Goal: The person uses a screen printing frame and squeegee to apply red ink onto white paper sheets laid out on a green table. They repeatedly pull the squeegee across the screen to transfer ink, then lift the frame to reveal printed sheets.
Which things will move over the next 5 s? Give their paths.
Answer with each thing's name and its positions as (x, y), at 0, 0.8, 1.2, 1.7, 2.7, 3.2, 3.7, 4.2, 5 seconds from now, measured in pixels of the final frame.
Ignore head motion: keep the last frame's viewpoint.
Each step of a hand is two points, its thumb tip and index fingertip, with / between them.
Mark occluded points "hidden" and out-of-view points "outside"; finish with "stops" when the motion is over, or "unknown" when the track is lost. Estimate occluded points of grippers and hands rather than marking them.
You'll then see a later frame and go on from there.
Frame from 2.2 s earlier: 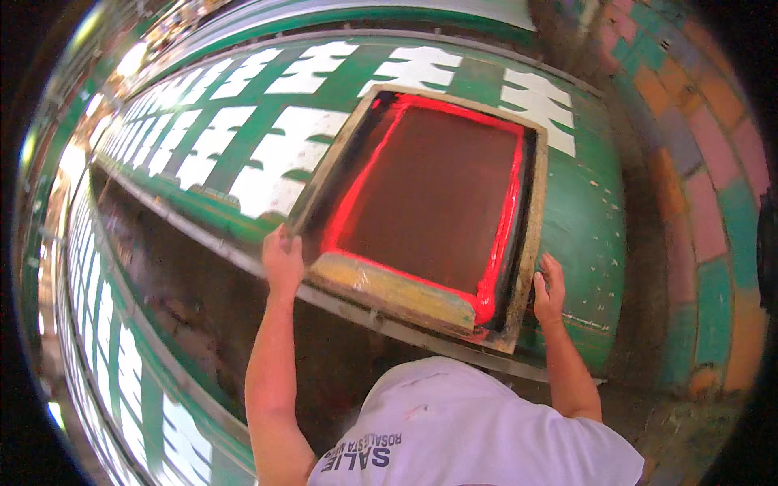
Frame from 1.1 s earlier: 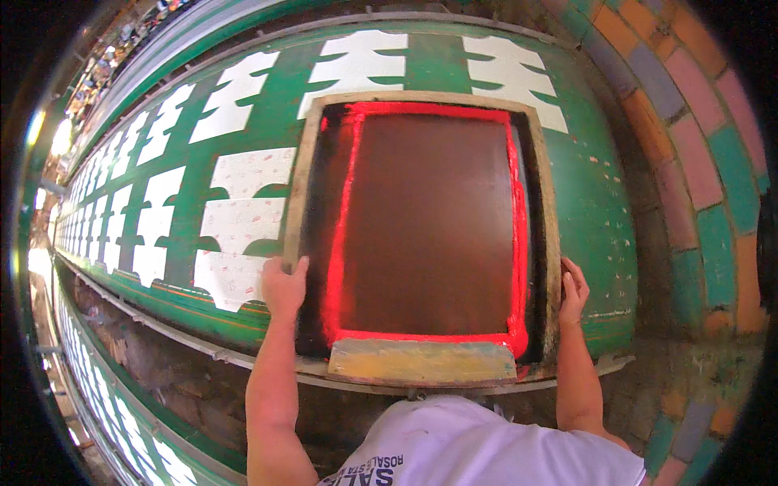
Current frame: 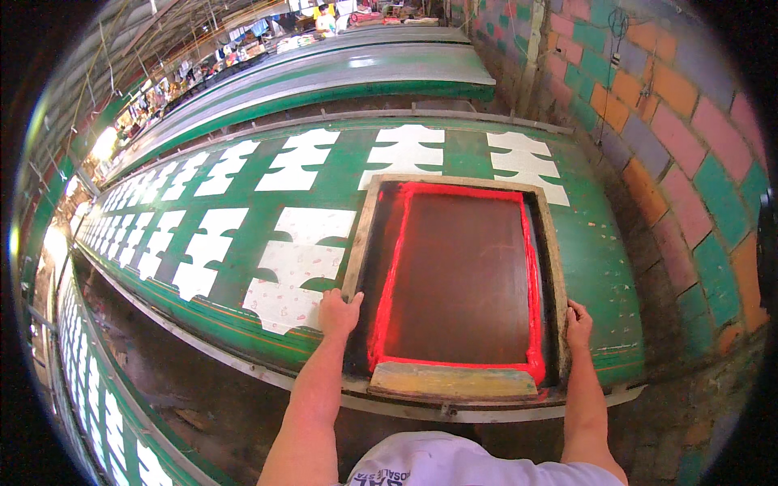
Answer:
left hand: (361, 295)/(339, 294) (362, 299)/(343, 302) (361, 296)/(341, 298) (360, 296)/(341, 295) (314, 282)/(312, 287) (266, 337)/(263, 345) (182, 369)/(181, 370) (146, 361)/(149, 367) (165, 281)/(165, 271)
right hand: (569, 309)/(569, 301) (570, 310)/(569, 301) (568, 308)/(568, 300) (569, 308)/(569, 299) (572, 302)/(572, 294) (574, 300)/(574, 291) (448, 241)/(445, 227) (262, 273)/(260, 262) (263, 266)/(265, 251)

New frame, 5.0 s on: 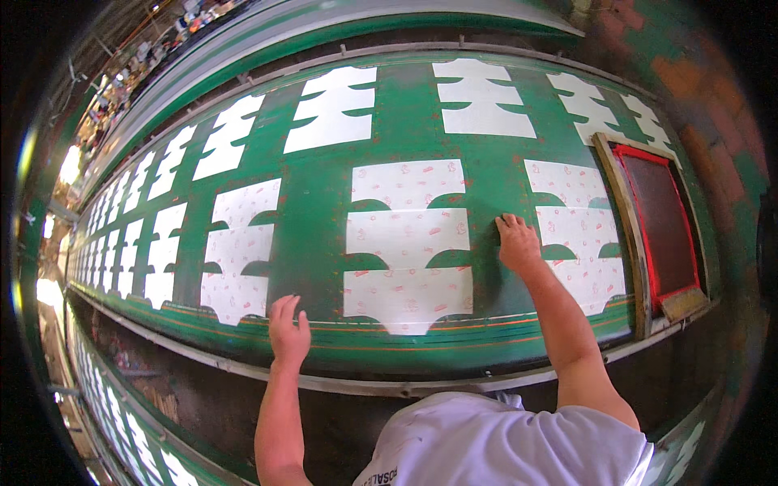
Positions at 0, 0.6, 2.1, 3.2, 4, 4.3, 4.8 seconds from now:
left hand: (303, 315)/(298, 299) (326, 296)/(320, 279) (320, 300)/(313, 280) (321, 289)/(316, 273) (323, 289)/(316, 273) (324, 290)/(317, 274) (329, 291)/(320, 274)
right hand: (507, 240)/(500, 220) (427, 191)/(419, 169) (463, 215)/(460, 197) (512, 299)/(514, 288) stops

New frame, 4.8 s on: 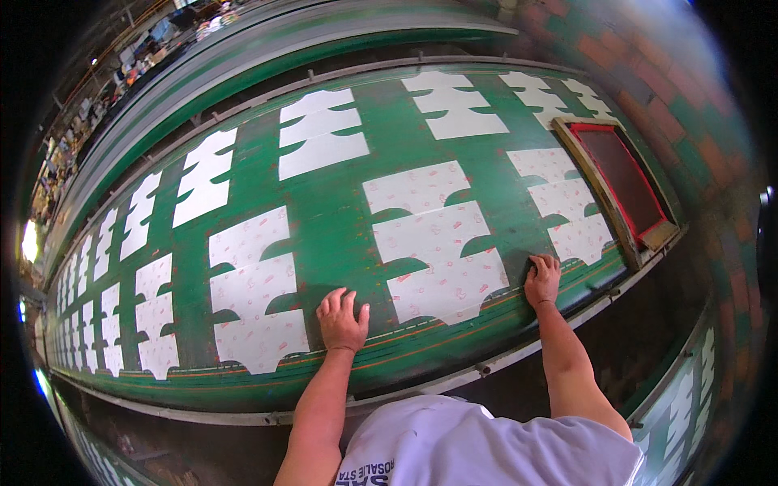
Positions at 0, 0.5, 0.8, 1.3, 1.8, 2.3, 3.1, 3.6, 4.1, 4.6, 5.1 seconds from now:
left hand: (366, 307)/(352, 293) (368, 307)/(354, 293) (368, 306)/(354, 292) (370, 305)/(356, 291) (367, 305)/(356, 291) (364, 306)/(354, 292) (349, 317)/(332, 302) (355, 322)/(334, 307) unknown
right hand: (533, 269)/(532, 257) (534, 269)/(533, 257) (534, 269)/(533, 258) (535, 267)/(534, 256) (536, 267)/(535, 256) (534, 268)/(533, 256) (493, 197)/(485, 177) (469, 160)/(452, 146) (469, 155)/(454, 146) (475, 154)/(459, 145) (475, 166)/(463, 149)

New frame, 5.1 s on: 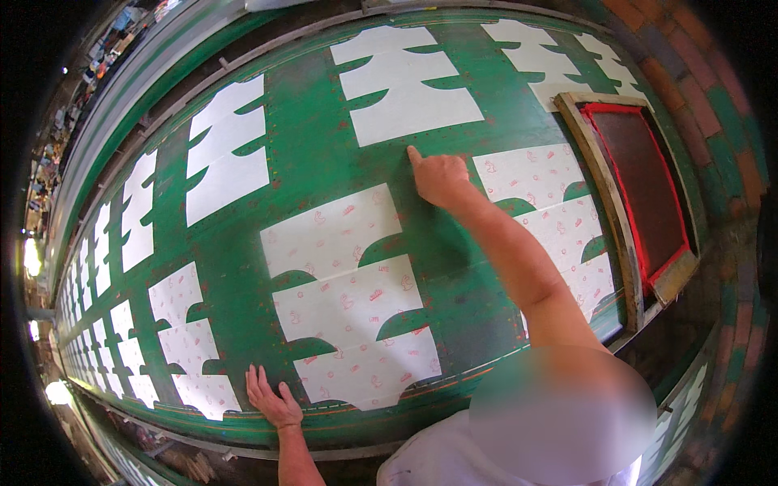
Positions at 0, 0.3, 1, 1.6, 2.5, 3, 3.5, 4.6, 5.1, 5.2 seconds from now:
right hand: (426, 175)/(411, 147) (402, 175)/(390, 148) (424, 166)/(418, 141) (453, 156)/(444, 134) (451, 377)/(442, 373) (490, 428)/(478, 427) (503, 445)/(493, 445) (601, 391)/(598, 389) (582, 404)/(577, 396) (582, 409)/(576, 401)

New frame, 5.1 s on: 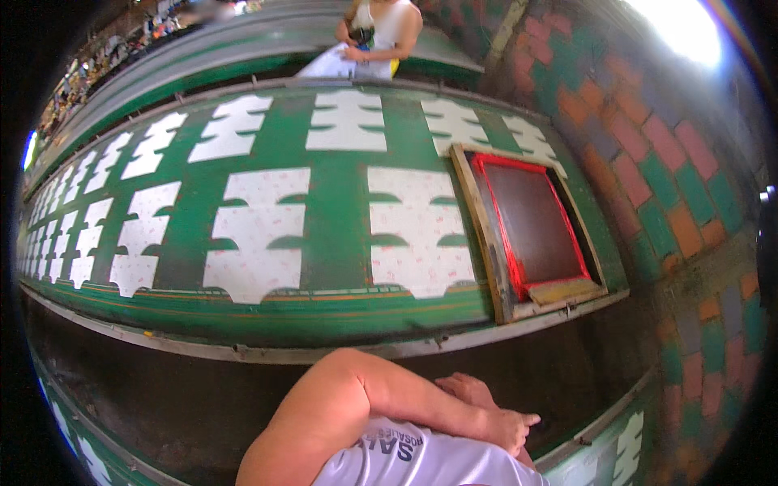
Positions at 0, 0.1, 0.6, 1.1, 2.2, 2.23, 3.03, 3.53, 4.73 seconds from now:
wooden screen printing frame with red ink and squeegee: (530, 226) (530, 226) (530, 226) (530, 226) (530, 226) (530, 226) (528, 229) (538, 220) (554, 294)
left hand: (505, 452)/(503, 445) (507, 457)/(508, 451) (542, 385)/(555, 380) (492, 263)/(478, 242) (467, 249)/(451, 245) (466, 249)/(450, 246) (466, 252)/(451, 258) (469, 240)/(450, 246) (513, 406)/(496, 420)
right hand: (447, 393)/(438, 380) (447, 399)/(437, 385) (484, 373)/(484, 357) (560, 357)/(558, 348) (592, 254)/(592, 245) (591, 254)/(591, 245) (590, 250)/(584, 244) (601, 237)/(598, 226) (589, 252)/(574, 235)

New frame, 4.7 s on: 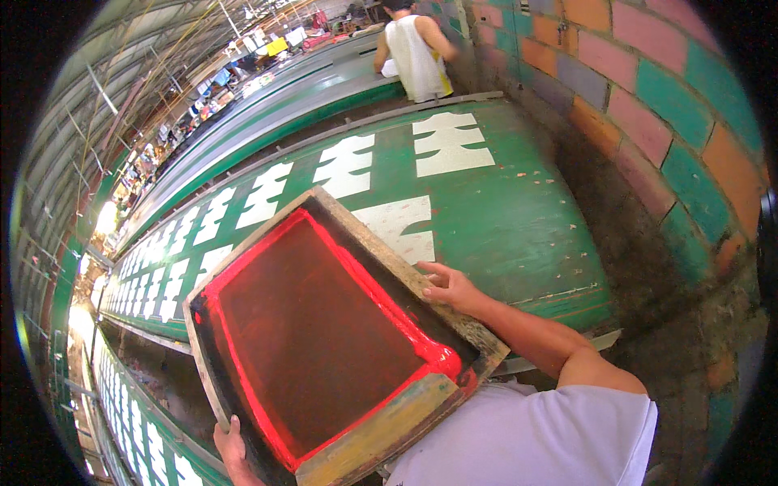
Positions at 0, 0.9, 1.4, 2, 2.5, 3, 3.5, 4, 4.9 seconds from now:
wooden screen printing frame with red ink and squeegee: (322, 346) (304, 348) (315, 335) (323, 333) (290, 350) (273, 365) (224, 411) outside outside
left hand: (234, 418)/(229, 420) (234, 442)/(227, 442) (237, 427)/(233, 432) (240, 419)/(236, 421) (233, 441)/(229, 444) (233, 460)/(227, 463) outside outside outside
right hand: (421, 290)/(418, 263) (400, 304)/(395, 271) (418, 290)/(411, 260) (426, 285)/(421, 256) (377, 293)/(368, 264) (343, 300)/(335, 274) (276, 325)/(264, 298) (215, 383)/(205, 374) outside

